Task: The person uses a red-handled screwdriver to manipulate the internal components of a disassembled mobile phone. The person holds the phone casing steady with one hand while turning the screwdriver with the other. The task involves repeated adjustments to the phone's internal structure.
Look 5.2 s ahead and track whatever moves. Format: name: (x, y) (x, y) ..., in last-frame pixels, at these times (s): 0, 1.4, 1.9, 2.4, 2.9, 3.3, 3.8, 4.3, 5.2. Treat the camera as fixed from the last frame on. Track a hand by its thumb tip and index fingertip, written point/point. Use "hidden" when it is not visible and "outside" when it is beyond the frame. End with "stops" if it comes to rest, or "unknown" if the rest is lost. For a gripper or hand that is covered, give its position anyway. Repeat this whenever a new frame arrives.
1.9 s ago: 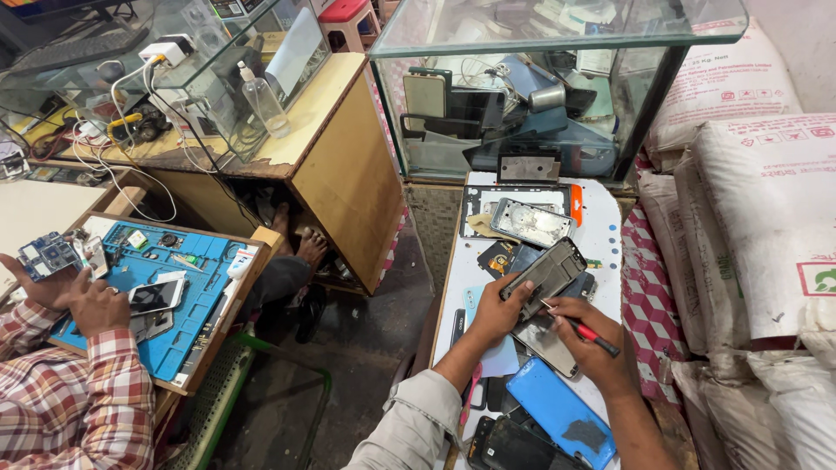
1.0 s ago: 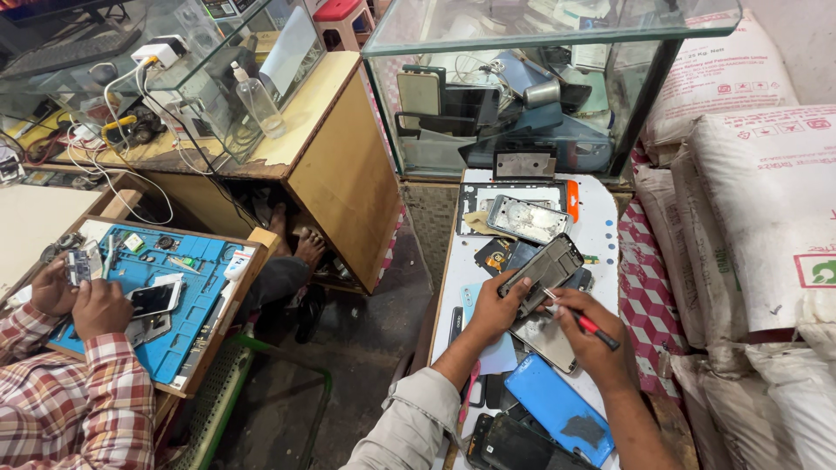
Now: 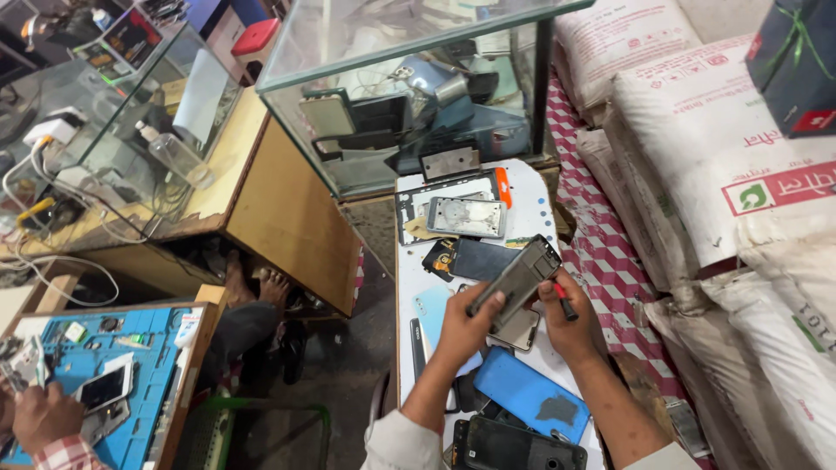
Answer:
gray phone casing: (517, 282) (571, 284) (532, 277) (542, 272) (537, 276) (533, 277) (535, 276) (517, 266) (513, 262)
red-handled screwdriver: (559, 292) (619, 297) (580, 291) (583, 292) (579, 292) (570, 291) (572, 291) (572, 292) (557, 293)
left hand: (500, 297)/(502, 295) (437, 264)/(441, 264) (504, 291)/(495, 268) (500, 277)/(497, 262) (520, 291)/(515, 281) (517, 291)/(515, 277) (520, 298)/(524, 272) (508, 282)/(512, 272) (509, 275)/(506, 272)
right hand: (542, 279)/(534, 273) (597, 278)/(590, 283) (560, 272)/(552, 275) (559, 274)/(552, 271) (556, 276)/(548, 273) (550, 277)/(545, 272) (553, 274)/(548, 273) (580, 275)/(548, 267) (538, 283)/(538, 267)

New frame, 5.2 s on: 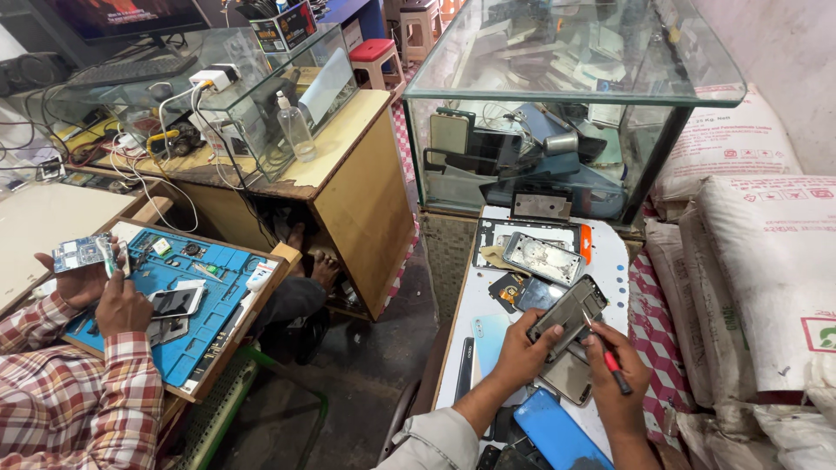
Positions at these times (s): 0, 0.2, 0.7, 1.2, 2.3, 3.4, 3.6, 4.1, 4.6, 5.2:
red-handled screwdriver: (609, 358) (607, 362) (596, 369) (590, 368) (587, 371) (589, 369) (599, 366) (605, 365) (589, 368) (590, 366)
left hand: (561, 327)/(556, 324) (570, 339)/(568, 319) (553, 317)/(561, 318) (550, 311)/(555, 318) (549, 312)/(549, 319) (552, 311)/(554, 314) (551, 316)/(558, 320) (550, 312)/(561, 313) stops
right hand: (591, 343)/(593, 326) (590, 344)/(596, 326) (571, 353)/(570, 337) (567, 354)/(565, 338) (561, 354)/(558, 341) (565, 353)/(564, 338) (572, 347)/(571, 334) (578, 345)/(578, 333) (565, 351)/(564, 337) (568, 349)/(566, 334)

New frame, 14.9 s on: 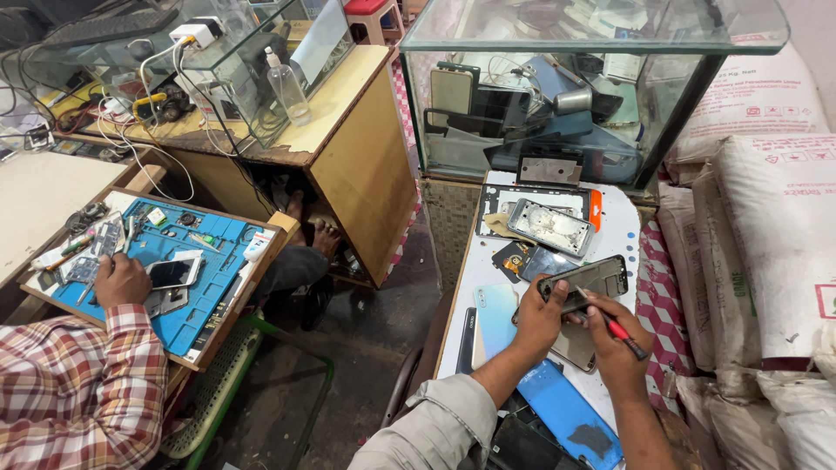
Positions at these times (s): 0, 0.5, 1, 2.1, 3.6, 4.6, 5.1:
gray phone casing: (583, 283) (584, 283) (581, 280) (559, 266) (581, 279) stops
red-handled screwdriver: (615, 328) (615, 325) (606, 328) (584, 320) (608, 334) (616, 332) (597, 339)
left hand: (562, 283)/(565, 291) (562, 282)/(564, 291) (558, 278)/(563, 283) (529, 266)/(536, 269) (551, 276)/(557, 284) stops
right hand: (586, 313)/(584, 299) (589, 310)/(586, 295) (585, 311)/(585, 299) (563, 304)/(563, 294) (584, 314)/(583, 303) (588, 311)/(586, 300) (577, 322)/(574, 309)

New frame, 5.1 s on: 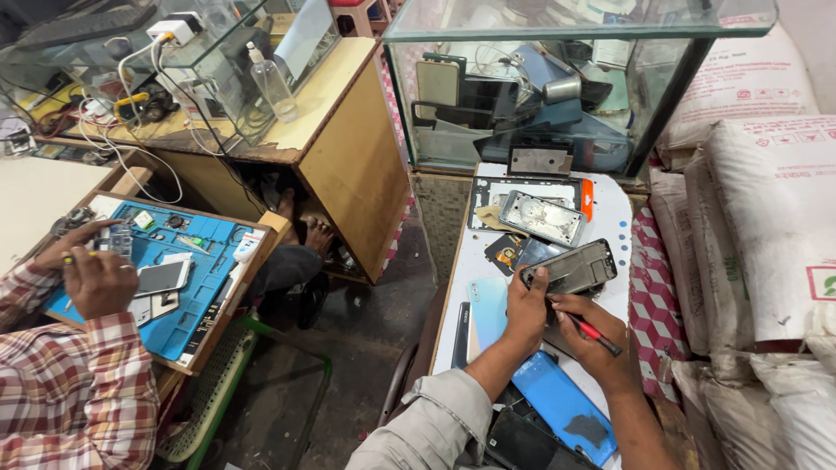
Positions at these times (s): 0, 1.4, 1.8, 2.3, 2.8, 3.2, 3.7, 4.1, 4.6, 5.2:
red-handled screwdriver: (588, 330) (599, 324) (599, 325) (596, 328) (590, 331) (588, 329) (598, 326) (587, 332) (602, 324) (605, 321)

